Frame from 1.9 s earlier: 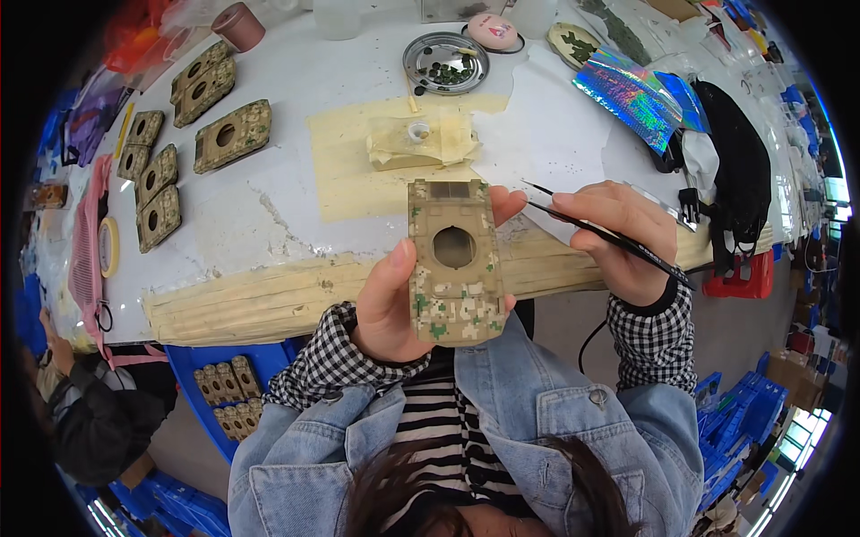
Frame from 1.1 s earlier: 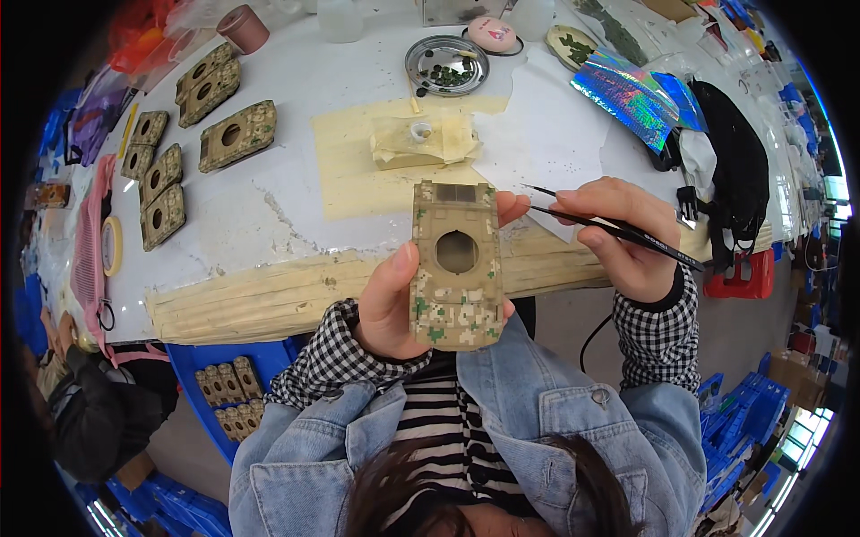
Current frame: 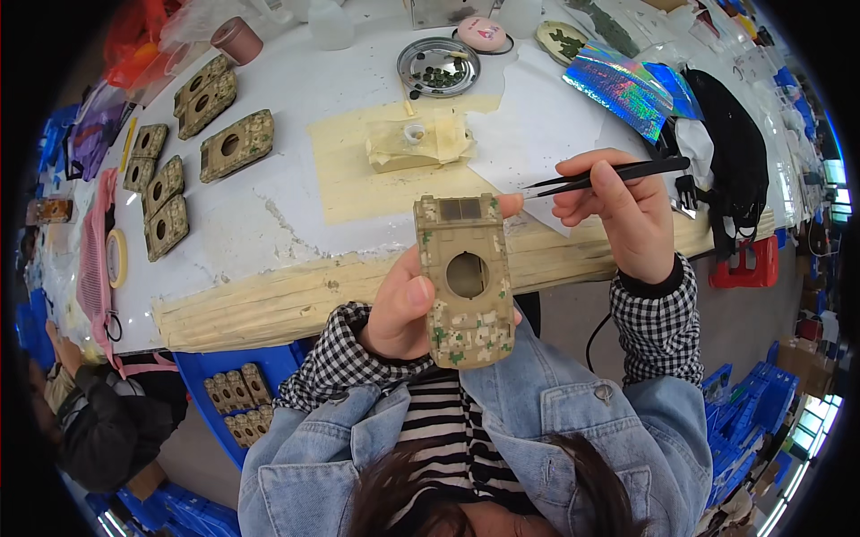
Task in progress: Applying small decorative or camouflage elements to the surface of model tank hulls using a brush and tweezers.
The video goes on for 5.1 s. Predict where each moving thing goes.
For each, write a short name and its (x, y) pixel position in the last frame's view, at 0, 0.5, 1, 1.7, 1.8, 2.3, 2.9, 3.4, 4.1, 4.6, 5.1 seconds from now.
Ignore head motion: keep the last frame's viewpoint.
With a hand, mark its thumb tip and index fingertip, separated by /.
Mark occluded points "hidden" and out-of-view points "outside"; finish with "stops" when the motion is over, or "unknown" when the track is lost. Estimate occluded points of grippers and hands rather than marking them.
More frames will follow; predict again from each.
camouflage model tank hull: (465, 281) (451, 275) (458, 308) (458, 318) (458, 318) (458, 316) (458, 315) (455, 315) (456, 313) (446, 269) (435, 241)
black tweezers: (607, 176) (611, 193) (614, 182) (605, 186) (604, 186) (601, 185) (599, 185) (597, 183) (594, 182) (628, 200) (587, 261)
left hand: (418, 278)/(495, 202) (401, 277)/(480, 189) (396, 313)/(504, 238) (399, 322)/(505, 255) (408, 324)/(503, 256) (412, 319)/(507, 253) (407, 316)/(504, 255) (411, 317)/(504, 255) (409, 318)/(502, 253) (371, 233)/(475, 203) (360, 218)/(453, 190)
right hand: (601, 164)/(564, 167) (614, 180)/(564, 174) (620, 167)/(573, 198) unknown

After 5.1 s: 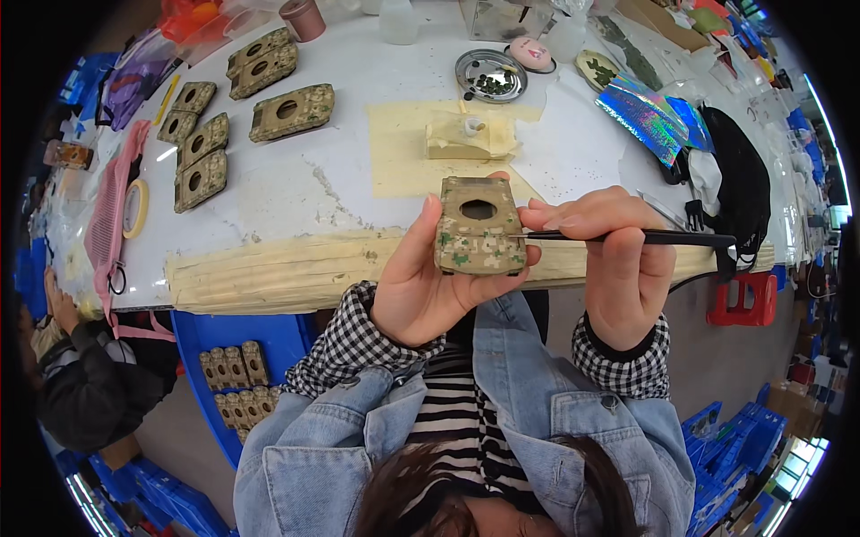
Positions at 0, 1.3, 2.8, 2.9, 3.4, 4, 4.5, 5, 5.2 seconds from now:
black tweezers: (623, 236) hidden (609, 290) stops

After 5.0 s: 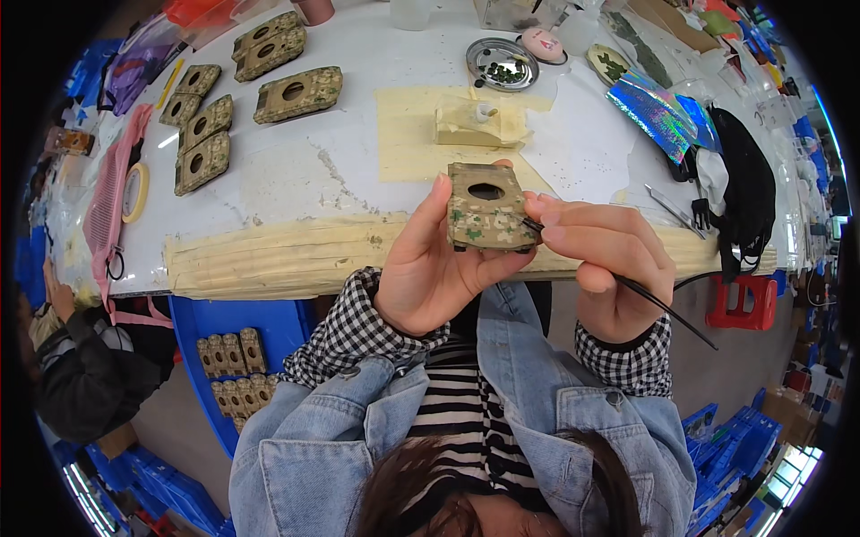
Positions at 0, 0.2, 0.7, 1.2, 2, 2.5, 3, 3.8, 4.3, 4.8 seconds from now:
black tweezers: (619, 277) (620, 278) (621, 274) (621, 271) (623, 269) (624, 268) (620, 204) stops

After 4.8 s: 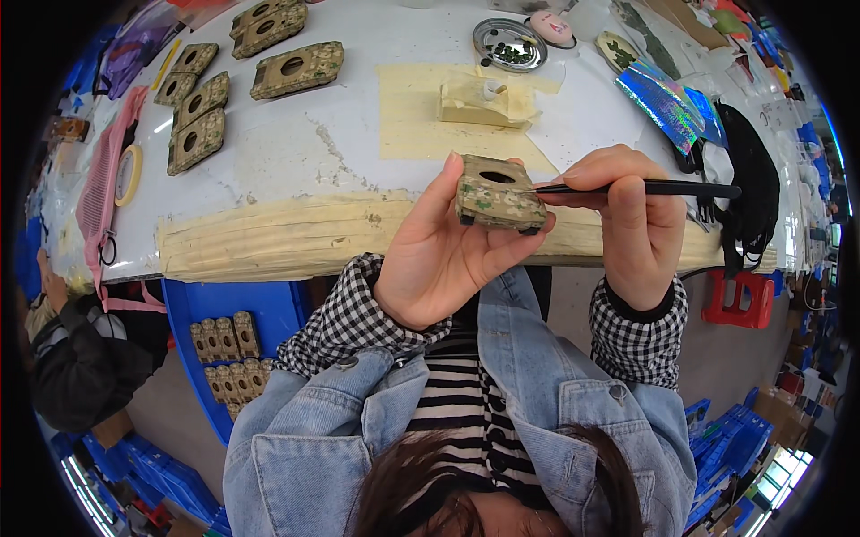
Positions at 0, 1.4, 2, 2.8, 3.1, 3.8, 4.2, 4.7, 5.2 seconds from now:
camouflage model tank hull: (500, 191) (496, 186) (497, 189) (500, 193) (500, 194) (483, 193) stops
black tweezers: (630, 188) (633, 246) (627, 263) (630, 267) (633, 265) (626, 246) stops
left hand: (442, 158)/(522, 162) (437, 155)/(518, 155) (440, 155)/(518, 157) (446, 159)/(522, 163) (442, 158)/(520, 158) (424, 154)/(489, 135) (427, 156)/(489, 135) unknown
right hand: (631, 182)/(574, 177) (569, 244)/(565, 200) (562, 270)/(559, 217) (566, 278)/(560, 222) (570, 275)/(564, 217) (610, 253)/(567, 221) (603, 257)/(565, 224) stops

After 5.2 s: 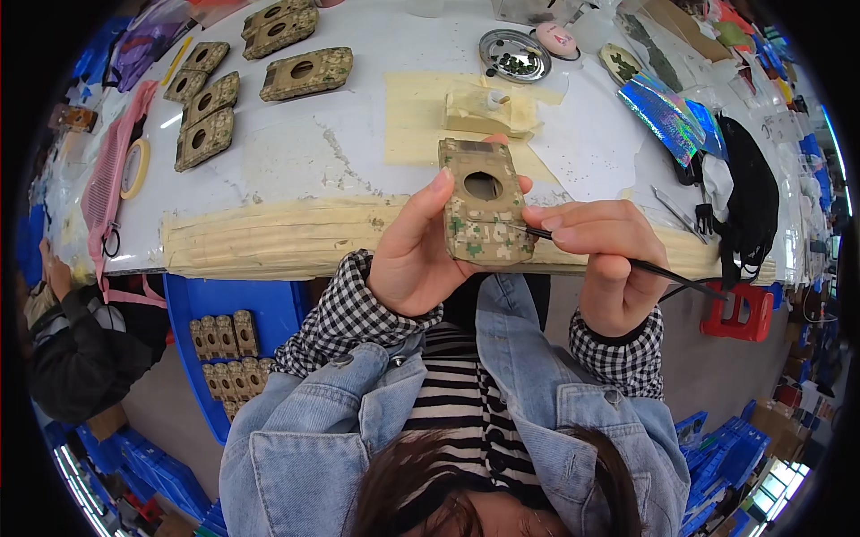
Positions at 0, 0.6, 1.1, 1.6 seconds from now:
black tweezers: (621, 259) (622, 259) (613, 285) (614, 283)
right hand: (598, 264)/(562, 235) (597, 261)/(564, 234) (559, 297)/(551, 244) (564, 298)/(553, 240)

